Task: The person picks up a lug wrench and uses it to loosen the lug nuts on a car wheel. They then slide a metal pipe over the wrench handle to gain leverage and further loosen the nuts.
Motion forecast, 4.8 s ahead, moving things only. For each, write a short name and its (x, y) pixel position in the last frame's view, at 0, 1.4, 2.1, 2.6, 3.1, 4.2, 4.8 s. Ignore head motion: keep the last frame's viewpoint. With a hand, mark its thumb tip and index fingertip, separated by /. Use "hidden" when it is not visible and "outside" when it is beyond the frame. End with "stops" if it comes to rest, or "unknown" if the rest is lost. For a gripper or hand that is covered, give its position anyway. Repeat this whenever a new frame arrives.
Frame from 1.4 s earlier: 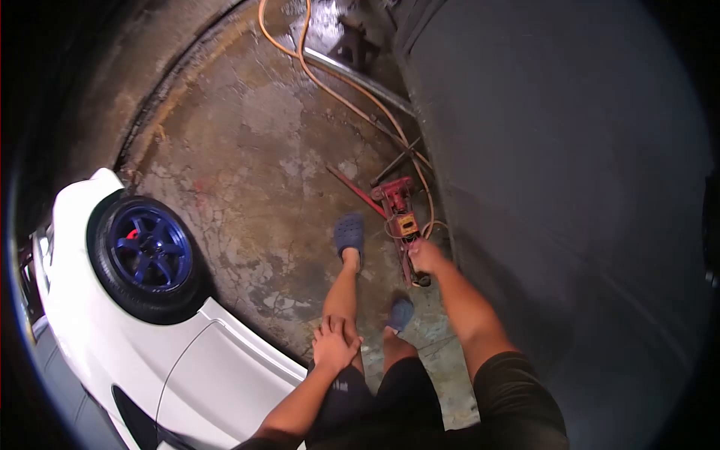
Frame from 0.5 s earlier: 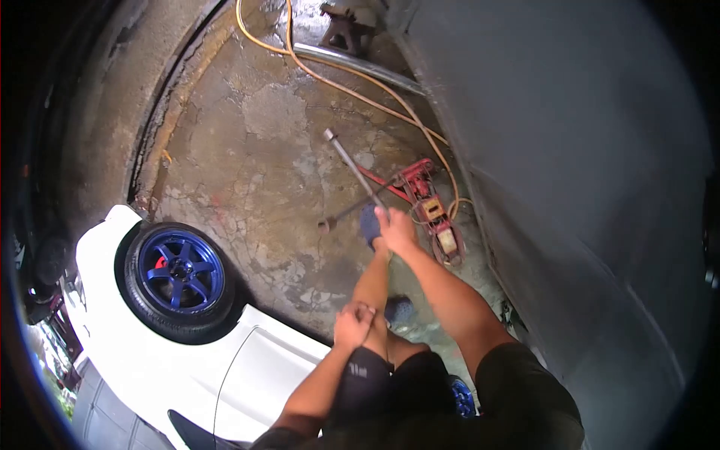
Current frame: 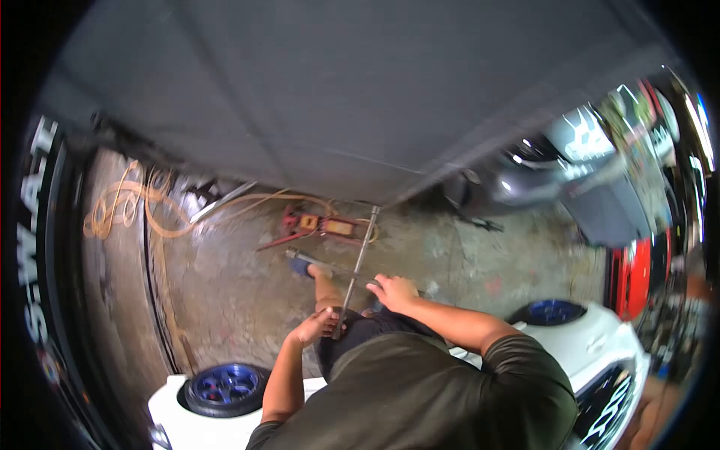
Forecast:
metal four-way cross lug wrench: (356, 273) (599, 294) (619, 288) (609, 273) (588, 284) (569, 289) (569, 289)
left hand: (332, 307)/(342, 318) (599, 259)/(583, 290) (621, 268)/(612, 274) (609, 257)/(604, 261) (590, 268)/(592, 272) (572, 287)/(573, 283) (574, 286)/(576, 284)
right hand: (370, 286)/(379, 284) (584, 323)/(576, 325) (605, 303)/(597, 305) (597, 278)/(591, 282) (579, 288)/(570, 289) (558, 287)/(551, 288) (556, 287)/(547, 287)

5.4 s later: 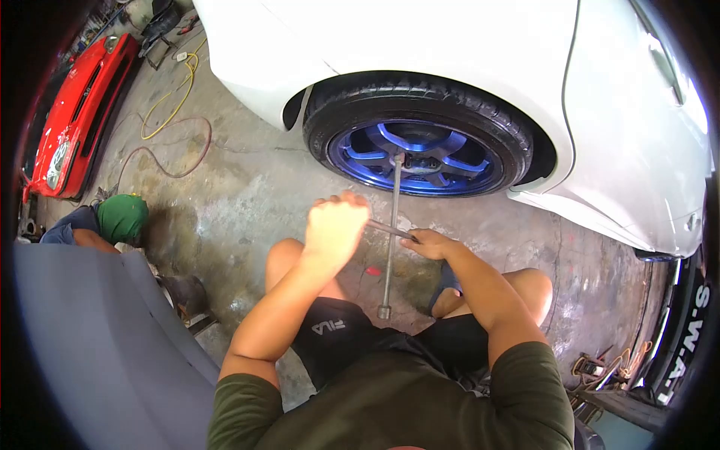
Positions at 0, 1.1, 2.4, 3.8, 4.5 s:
metal four-way cross lug wrench: (393, 231) (387, 233) (386, 234) (382, 222) (386, 253)
left hand: (351, 215)/(349, 211) (347, 218)/(343, 223) (330, 225)/(328, 224) (390, 229)/(391, 225) (383, 244)/(390, 235)
right hand: (401, 242)/(410, 243) (401, 249)/(413, 245) (442, 248)/(440, 246) (325, 224)/(327, 212) (392, 254)/(389, 253)

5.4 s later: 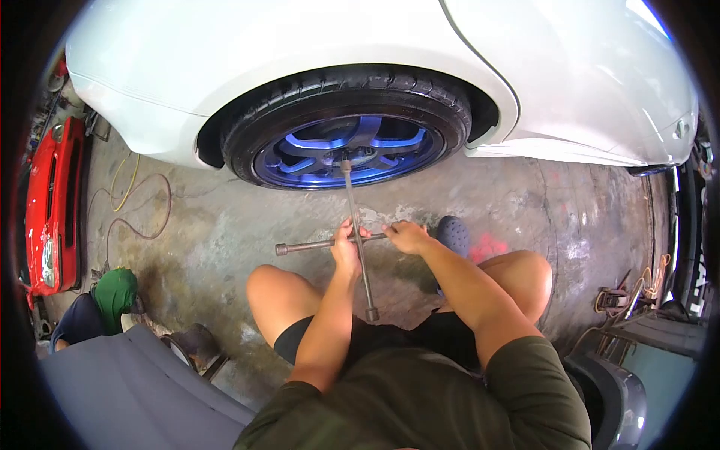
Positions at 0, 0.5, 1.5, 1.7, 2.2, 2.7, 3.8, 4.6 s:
metal four-way cross lug wrench: (359, 238) (360, 239) (356, 232) (359, 233) (354, 231) (355, 232) (275, 236) (353, 229)
left hand: (348, 227)/(357, 213) (347, 226)/(354, 213) (330, 210)/(352, 206) (298, 227)/(312, 224) (283, 210)/(283, 225) (278, 218)/(280, 222) (261, 225)/(249, 230) (297, 224)/(295, 233)
right hand: (382, 227)/(392, 233) (385, 230)/(392, 232) (392, 213)/(407, 224) (392, 215)/(406, 223) (385, 232)/(410, 230) (401, 237)/(413, 230) (279, 252)/(278, 234) (361, 221)/(383, 235)

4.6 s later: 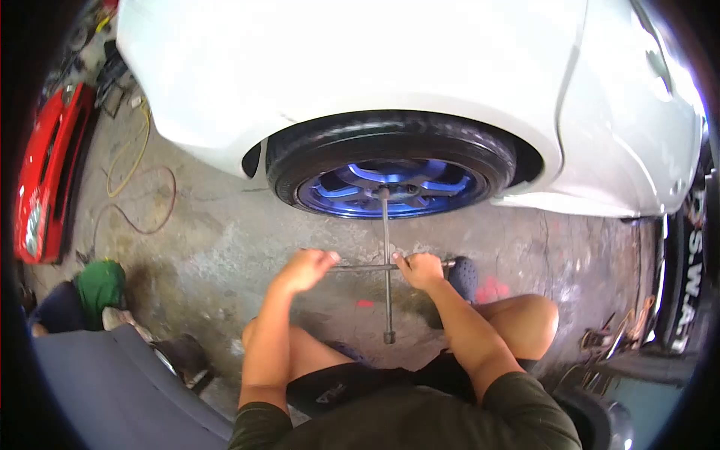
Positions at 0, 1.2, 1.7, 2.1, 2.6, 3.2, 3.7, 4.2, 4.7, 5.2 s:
metal four-way cross lug wrench: (387, 267) (416, 268) (416, 264) (414, 266) (412, 266) (416, 264) (412, 266) (415, 267) (415, 265) (410, 280)
left hand: (333, 257)/(326, 264) (373, 277)/(357, 272) (363, 270)/(360, 269) (368, 273)/(366, 270) (366, 274)/(366, 268) (436, 262)/(434, 254) (367, 252)/(377, 250) (407, 275)/(411, 263) (416, 272)/(416, 268) (411, 288)/(411, 280)
right hand: (395, 259)/(411, 274) (426, 254)/(435, 270) (449, 282)/(465, 273) (443, 272)/(449, 265) (451, 274)/(459, 268) (371, 283)/(375, 268) (419, 254)/(430, 256) (428, 266)/(438, 259) (430, 271)/(435, 267) (436, 284)/(443, 281)

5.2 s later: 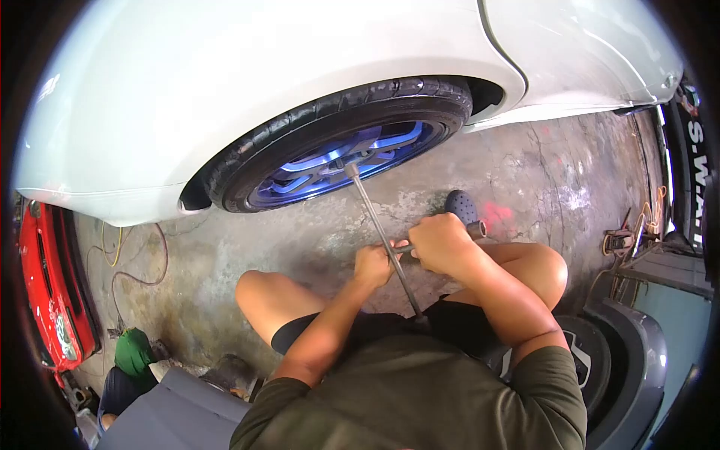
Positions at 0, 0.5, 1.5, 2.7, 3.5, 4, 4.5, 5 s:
metal four-way cross lug wrench: (391, 251) (389, 245) (385, 240) (384, 236) (386, 236) (384, 236) stops
left hand: (399, 254)/(397, 245) (397, 247)/(400, 237) (388, 243)/(379, 241) (345, 234)/(341, 250) (349, 232)/(349, 241) (354, 228)/(357, 231) (353, 216)/(350, 236) (382, 209)/(386, 221)
right hand: (416, 253)/(424, 247) (422, 249)/(427, 238) (461, 156)/(454, 189) (421, 225)/(464, 226) (426, 231)/(461, 223) (428, 224)/(452, 227) (468, 179)/(475, 221) (358, 232)/(391, 265)

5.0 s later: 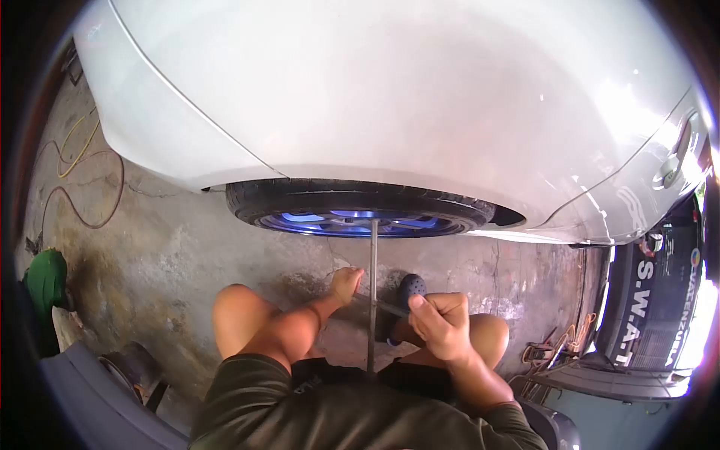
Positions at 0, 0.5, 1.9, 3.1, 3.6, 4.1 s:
left hand: (364, 272)/(360, 284) (339, 254)/(353, 257) (290, 292)/(303, 292) (286, 278)/(287, 298) (343, 263)/(351, 269) (295, 306)/(301, 306)
right hand: (408, 299)/(421, 334) (424, 294)/(405, 298) (391, 305)/(403, 300) (365, 353)/(369, 369) (368, 344)/(362, 363) (370, 344)/(360, 358)

